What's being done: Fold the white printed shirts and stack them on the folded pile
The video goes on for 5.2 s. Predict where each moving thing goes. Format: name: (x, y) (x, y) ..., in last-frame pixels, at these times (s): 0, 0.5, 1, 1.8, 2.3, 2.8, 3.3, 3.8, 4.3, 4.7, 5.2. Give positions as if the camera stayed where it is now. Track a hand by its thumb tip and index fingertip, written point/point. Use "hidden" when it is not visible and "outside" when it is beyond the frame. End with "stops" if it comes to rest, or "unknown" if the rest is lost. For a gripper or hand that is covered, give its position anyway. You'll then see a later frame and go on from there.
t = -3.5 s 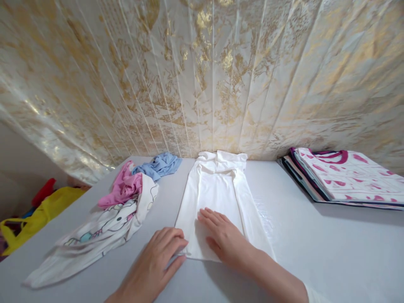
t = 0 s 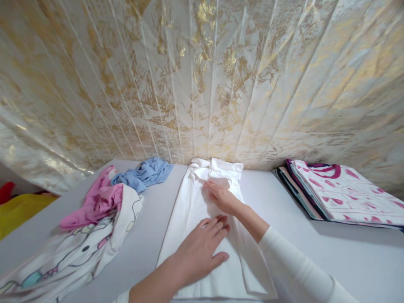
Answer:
left hand: (230, 255)/(231, 228) (243, 277)/(247, 274) (255, 265)/(257, 269) (271, 293)/(269, 292) (264, 290)/(270, 298) (263, 291)/(270, 297) (264, 299)/outside (259, 300)/(269, 295) (254, 286)/(266, 290) (255, 275)/(269, 274) (240, 275)/(258, 262)
right hand: (211, 195)/(204, 187) outside/(264, 288) (280, 292)/(276, 287) (267, 242)/(265, 244) (242, 198)/(243, 199) (241, 189)/(242, 191) (241, 187)/(239, 188) (242, 189)/(241, 189) (287, 287)/(277, 281) (272, 291)/(266, 290) (270, 297)/outside

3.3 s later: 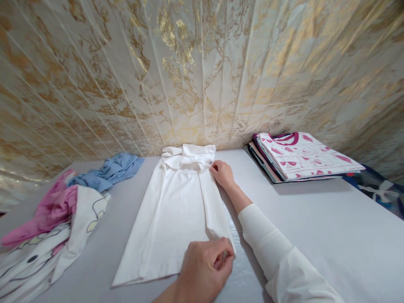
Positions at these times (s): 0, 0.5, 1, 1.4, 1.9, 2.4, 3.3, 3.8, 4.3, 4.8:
left hand: (225, 259)/(231, 264) (221, 262)/(229, 256) (217, 251)/(227, 252) (215, 243)/(226, 238) (205, 245)/(220, 230) (210, 256)/(219, 262) (228, 258)/(230, 267) (225, 259)/(233, 269) (228, 257)/(233, 265) (226, 263)/(236, 268)
right hand: (212, 168)/(211, 170) (213, 170)/(212, 171) (242, 245)/(233, 242) (233, 251)/(227, 252) (228, 257)/(226, 267) (229, 265)/(223, 267) (233, 237)/(231, 244) (223, 220)/(222, 223) (217, 210)/(217, 212) (221, 209)/(216, 210)

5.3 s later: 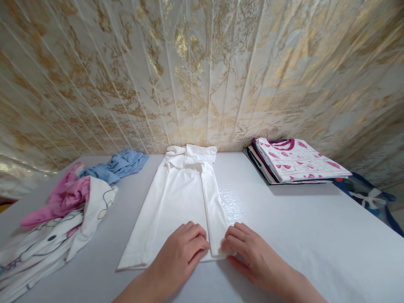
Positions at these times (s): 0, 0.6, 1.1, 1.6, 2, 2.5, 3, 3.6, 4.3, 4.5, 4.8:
left hand: (204, 245)/(209, 253) (205, 242)/(213, 237) (207, 250)/(214, 254) (215, 254)/(215, 263) (211, 246)/(229, 233) (213, 245)/(227, 233) (210, 277)/(227, 258) (213, 287)/(231, 276) unknown
right hand: (232, 255)/(227, 258) (230, 253)/(226, 264) (233, 259)/(225, 262) (231, 246)/(222, 250) (224, 209)/(211, 204) (208, 175)/(203, 166) (215, 207)/(208, 191) (204, 193)/(203, 178) (220, 209)/(210, 195) (219, 203)/(211, 192) (194, 202)/(188, 189)

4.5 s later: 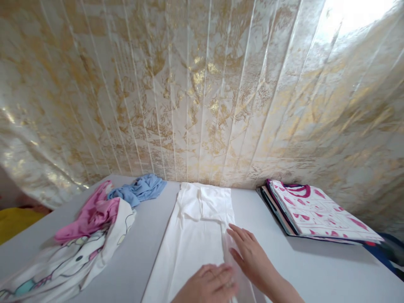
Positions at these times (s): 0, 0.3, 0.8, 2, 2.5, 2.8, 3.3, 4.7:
white T-shirt: (202, 244) (202, 244) (196, 220) (198, 226) (204, 224) (207, 220) stops
left hand: (220, 292)/(233, 275) (183, 274)/(183, 241) (181, 185)/(186, 181) (184, 187)/(187, 185) (196, 194)/(200, 190) (203, 198)/(204, 196) (208, 201)/(210, 200) (200, 203)/(202, 205)
right hand: (234, 248)/(225, 233) (208, 241)/(202, 224) (203, 195)/(200, 188) (201, 204)/(195, 193) (231, 191)/(224, 181) (233, 196)/(225, 192) (231, 191)/(225, 192) (228, 186)/(225, 187)

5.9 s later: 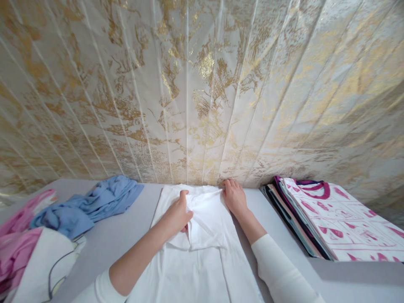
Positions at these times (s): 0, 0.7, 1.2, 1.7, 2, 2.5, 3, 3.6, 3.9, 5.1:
white T-shirt: (197, 248) (190, 260) (190, 260) (190, 260) (190, 260) (190, 260) (190, 260) (190, 260) (189, 244) (191, 237)
right hand: (226, 189)/(221, 185) (221, 228)/(214, 211) (205, 214)/(207, 197) (215, 235)/(218, 213) (217, 245)/(219, 219) (206, 262)/(197, 235) (205, 265)/(192, 245) (210, 241)/(198, 227) (195, 192)/(195, 198) (206, 202)/(203, 197)

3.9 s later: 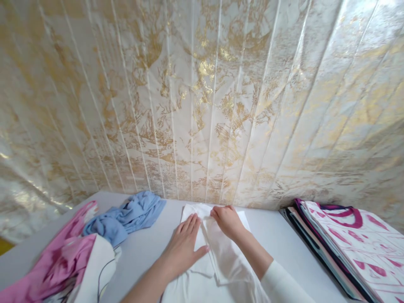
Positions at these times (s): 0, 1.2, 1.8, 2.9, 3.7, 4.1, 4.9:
white T-shirt: (215, 263) (213, 257) (218, 266) (214, 280) (217, 286) (215, 289) (217, 295)
right hand: (216, 210)/(215, 216) (226, 221)/(222, 216) (226, 226)/(220, 216) (193, 239)/(201, 219) (196, 263)/(191, 262) (200, 271)/(191, 258) (198, 258)/(195, 265)

